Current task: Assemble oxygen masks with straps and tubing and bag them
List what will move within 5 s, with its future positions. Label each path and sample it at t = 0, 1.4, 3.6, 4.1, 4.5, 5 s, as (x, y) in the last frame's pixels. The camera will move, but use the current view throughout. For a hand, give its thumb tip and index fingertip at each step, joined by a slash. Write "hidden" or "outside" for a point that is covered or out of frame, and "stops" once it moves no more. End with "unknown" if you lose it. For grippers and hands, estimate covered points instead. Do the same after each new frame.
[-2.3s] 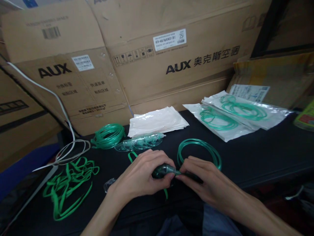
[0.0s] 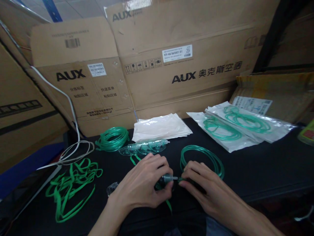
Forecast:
coil of green tubing: (202, 164) (202, 164) (109, 126) (113, 134) stops
green elastic strap: (136, 159) (143, 167) stops
left hand: (169, 182)/(171, 180) (195, 185)/(197, 178) (112, 128)/(116, 127) (116, 139)/(117, 138) (114, 137)/(114, 141) (112, 131)/(116, 133)
right hand: (183, 181)/(181, 186) (203, 181)/(202, 177) unknown

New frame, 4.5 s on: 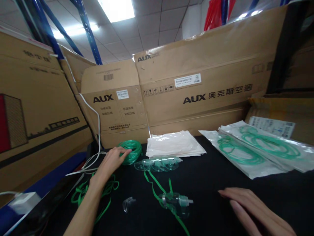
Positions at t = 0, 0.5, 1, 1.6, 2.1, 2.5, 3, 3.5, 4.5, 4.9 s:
clear green oxygen mask: (174, 202) (176, 198) (194, 173) (196, 191) (190, 195) (190, 192) (190, 192) (191, 191) (192, 193) (189, 194)
green elastic strap: (158, 185) (158, 185) (192, 195) (184, 200) (185, 197) (183, 189) (183, 184) (179, 180) (182, 184) (182, 185)
left hand: (131, 150)/(130, 154) (132, 145)/(134, 147) (191, 190)/(191, 186) (182, 189)/(189, 193) (180, 186)/(186, 195) (170, 174)/(176, 182) (177, 182)/(183, 189) (162, 171)/(168, 175) (176, 179)/(183, 182) (180, 181)/(185, 179)

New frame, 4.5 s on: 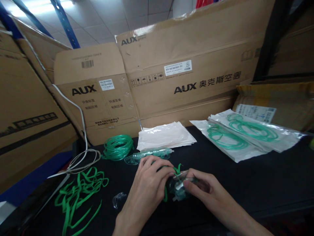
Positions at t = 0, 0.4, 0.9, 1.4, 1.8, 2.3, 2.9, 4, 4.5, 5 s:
clear green oxygen mask: (180, 186) (178, 186) (179, 188) (182, 189) (186, 185) (184, 189) (192, 168) (196, 168) (194, 169) (192, 170)
green elastic strap: (173, 174) (172, 175) (172, 178) (182, 174) (181, 175) (180, 174) (178, 202) (193, 193) (191, 207) (189, 220)
left hand: (167, 171)/(173, 173) (170, 172)/(176, 170) (171, 177)/(174, 177) (179, 178)/(178, 179) (176, 180)/(178, 187) (178, 180)/(176, 189) (167, 174)/(165, 188) (176, 218)/(185, 190) unknown
right hand: (181, 180)/(185, 192) (180, 182)/(183, 194) (182, 177)/(184, 189) (180, 181)/(186, 184) (183, 174)/(192, 182) (182, 180)/(188, 188) (198, 162)/(202, 169) (203, 160)/(203, 167) (202, 162)/(202, 168) (200, 163)/(200, 169)

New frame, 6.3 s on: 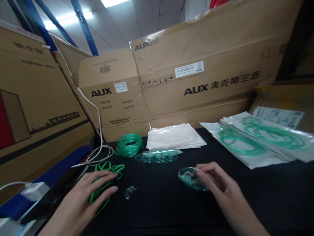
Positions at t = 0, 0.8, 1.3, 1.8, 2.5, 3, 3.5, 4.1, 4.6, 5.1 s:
clear green oxygen mask: (193, 179) (188, 174) (192, 177) (189, 175) (192, 181) (191, 180) (198, 168) (197, 172) (199, 178) (200, 184)
small metal nose clip: hidden hidden hidden hidden hidden hidden hidden (188, 170) (190, 175) (193, 177)
left hand: (115, 188)/(116, 177) (179, 167)/(182, 168) (186, 177)/(195, 170) (185, 173)/(188, 170) (187, 178)/(193, 173) (185, 175)/(188, 175) (182, 166)/(183, 167) (185, 172)/(193, 168) (186, 175)/(196, 175) (191, 179)/(196, 178)
right hand: (198, 171)/(201, 178) (191, 174)/(187, 166) (192, 179)/(189, 169) (189, 183)/(185, 166) (192, 186)/(181, 170) (190, 187)/(182, 167) (193, 176)/(195, 159) (196, 174)/(192, 162) (193, 179)/(188, 169) (195, 179)/(189, 172)

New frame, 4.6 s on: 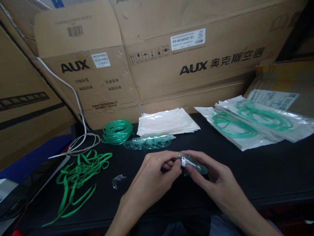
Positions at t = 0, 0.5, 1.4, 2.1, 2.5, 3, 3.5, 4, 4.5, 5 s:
clear green oxygen mask: (192, 165) (193, 170) (194, 168) (193, 171) (191, 172) (188, 171) (186, 166) (180, 168) (180, 170) (178, 172)
small metal nose clip: (183, 161) (186, 163) (188, 159) (188, 161) (184, 167) (180, 166) (176, 165) (139, 165) (121, 180) (118, 180)
left hand: (179, 162)/(189, 162) (183, 165)/(189, 165) (188, 168)/(191, 170) (187, 168)/(185, 162) (184, 180)/(188, 158) (180, 177)/(185, 160) (177, 173)/(181, 160) (139, 166)/(141, 162) (115, 193)/(120, 188) (117, 181)/(119, 177)
right hand: (185, 166)/(181, 156) (187, 165)/(181, 158) (190, 160)/(182, 154) (189, 160)/(181, 156) (187, 161)/(177, 158) (186, 165)/(176, 161) (185, 168)/(180, 158) (182, 168)/(178, 161) (182, 170)/(176, 162) (181, 173)/(174, 164)

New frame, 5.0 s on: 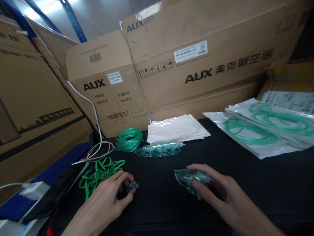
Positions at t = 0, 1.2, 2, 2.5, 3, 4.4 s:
clear green oxygen mask: (190, 180) (172, 143) (171, 145) (173, 146) (172, 144) (163, 145)
left hand: (132, 187)/(133, 183) (169, 147)/(170, 143) (168, 148)/(169, 144) (168, 147)/(169, 143) (169, 146)/(169, 141) (222, 119)/(228, 125)
right hand: (193, 181)/(186, 172) (183, 144)/(178, 135) (184, 146)/(176, 137) (182, 149)/(172, 140) (194, 127)/(188, 127) (230, 128)/(221, 128)

